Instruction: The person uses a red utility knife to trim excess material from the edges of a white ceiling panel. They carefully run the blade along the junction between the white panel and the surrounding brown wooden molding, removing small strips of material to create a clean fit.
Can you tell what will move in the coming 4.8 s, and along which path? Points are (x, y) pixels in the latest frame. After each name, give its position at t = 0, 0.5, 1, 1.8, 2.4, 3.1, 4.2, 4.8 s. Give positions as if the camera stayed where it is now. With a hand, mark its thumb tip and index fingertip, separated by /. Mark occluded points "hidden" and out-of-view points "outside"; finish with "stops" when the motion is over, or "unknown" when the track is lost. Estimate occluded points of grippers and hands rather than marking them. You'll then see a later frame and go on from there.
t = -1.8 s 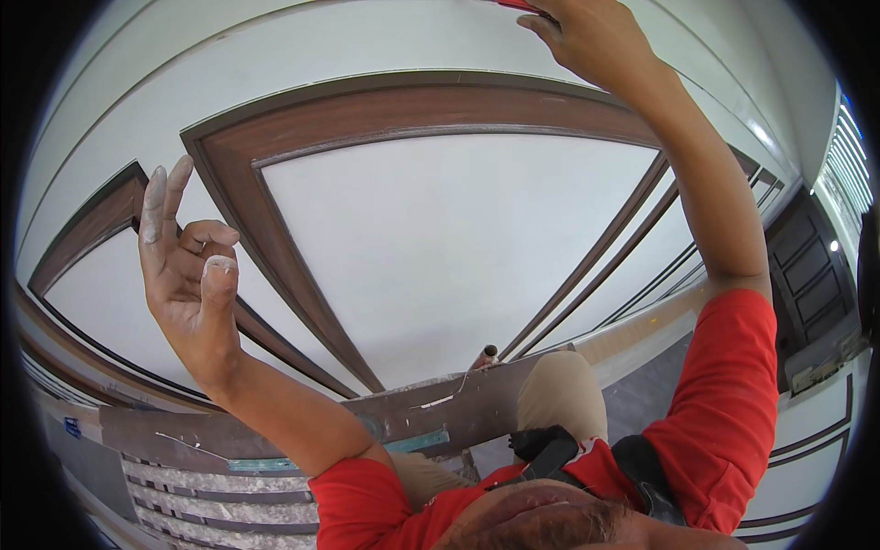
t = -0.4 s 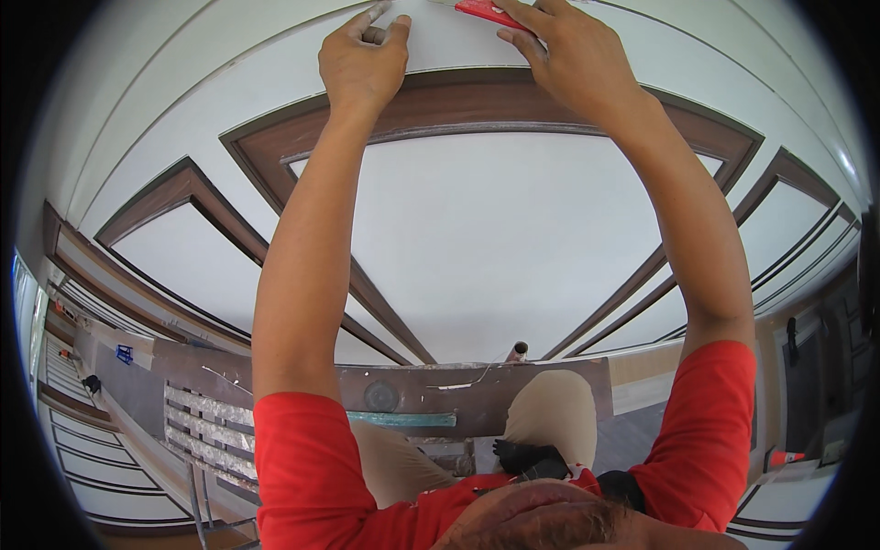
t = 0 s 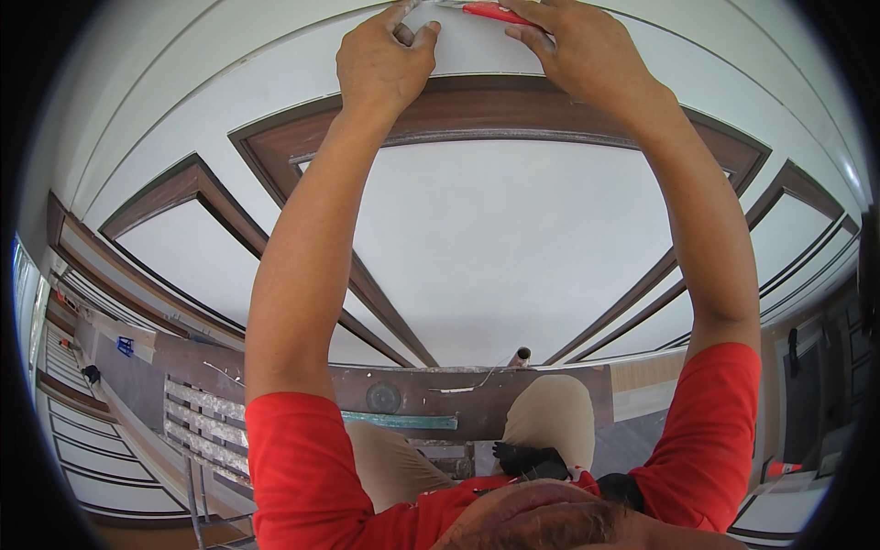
red utility knife: (492, 11) outside (503, 14) (507, 17) (506, 16) (511, 11) hidden (556, 6)
left hand: (434, 27)/(411, 6) (438, 36)/(411, 8) (437, 40)/(420, 1) (440, 46)/(413, 6) (444, 31)/(405, 8) (446, 42)/(412, 9) (456, 36)/(414, 9) (452, 55)/(416, 8)
right hand: (519, 23)/(517, 5) (530, 8)/outside (524, 35)/(524, 7) (527, 42)/(523, 10) (530, 31)/(529, 6) (529, 26)/(531, 4) outside outside

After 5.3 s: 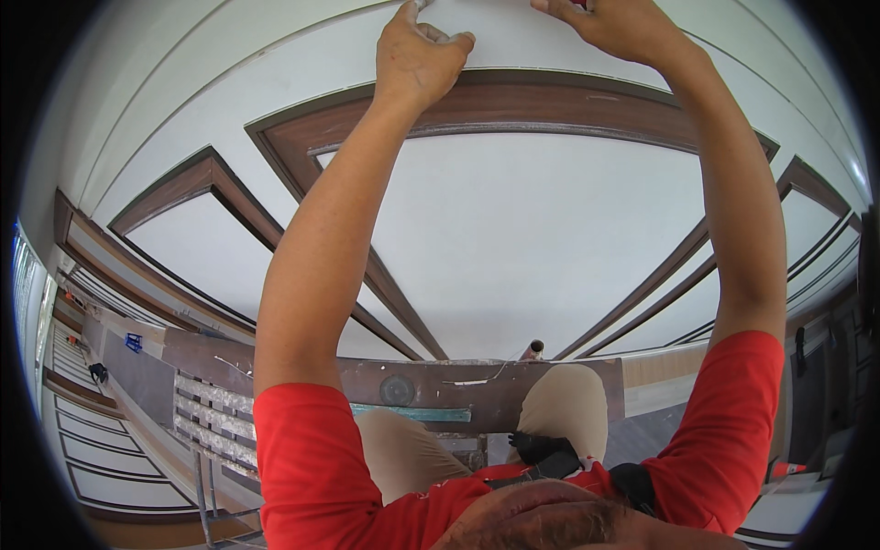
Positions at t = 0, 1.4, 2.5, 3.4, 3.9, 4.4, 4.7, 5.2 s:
red utility knife: (583, 4) (500, 22) (490, 43) (494, 37) (489, 41) stops
left hand: (466, 40)/(427, 7) (447, 54)/(429, 1) (435, 51)/outside (428, 42)/outside (431, 41)/outside stops
right hand: (541, 1)/outside (522, 42)/(516, 12) (490, 72)/(503, 38) (496, 65)/(510, 34) (490, 61)/(504, 41) (488, 69)/(503, 39) stops

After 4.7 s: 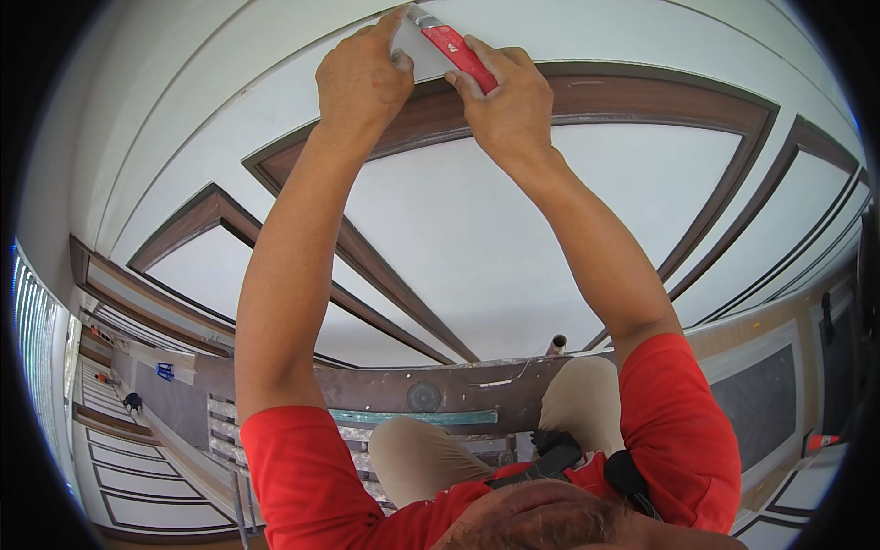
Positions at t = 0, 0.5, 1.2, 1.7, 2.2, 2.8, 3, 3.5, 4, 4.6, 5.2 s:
red utility knife: (454, 48) (459, 49) (467, 20) (459, 17) (470, 7) (499, 9) (502, 11) (498, 19) (504, 27) (455, 18) hidden
left hand: (399, 55)/(402, 9) (400, 52)/(404, 8) (407, 51)/(395, 10) (418, 51)/(383, 22) (420, 46)/(391, 17) (426, 50)/(397, 13) (435, 48)/(411, 8) (435, 52)/(417, 7) (438, 53)/(414, 13) (414, 51)/(376, 23) (432, 123)/(390, 98)
right hand: (457, 75)/(471, 41) (460, 77)/(474, 43) (498, 33)/(501, 21) (491, 21)/(499, 18) (500, 13)/(511, 7) (520, 18)/(527, 1) (520, 25)/(525, 5) (512, 45)/(514, 12) (518, 53)/(524, 23) (488, 23)/(488, 10) outside/(536, 15)

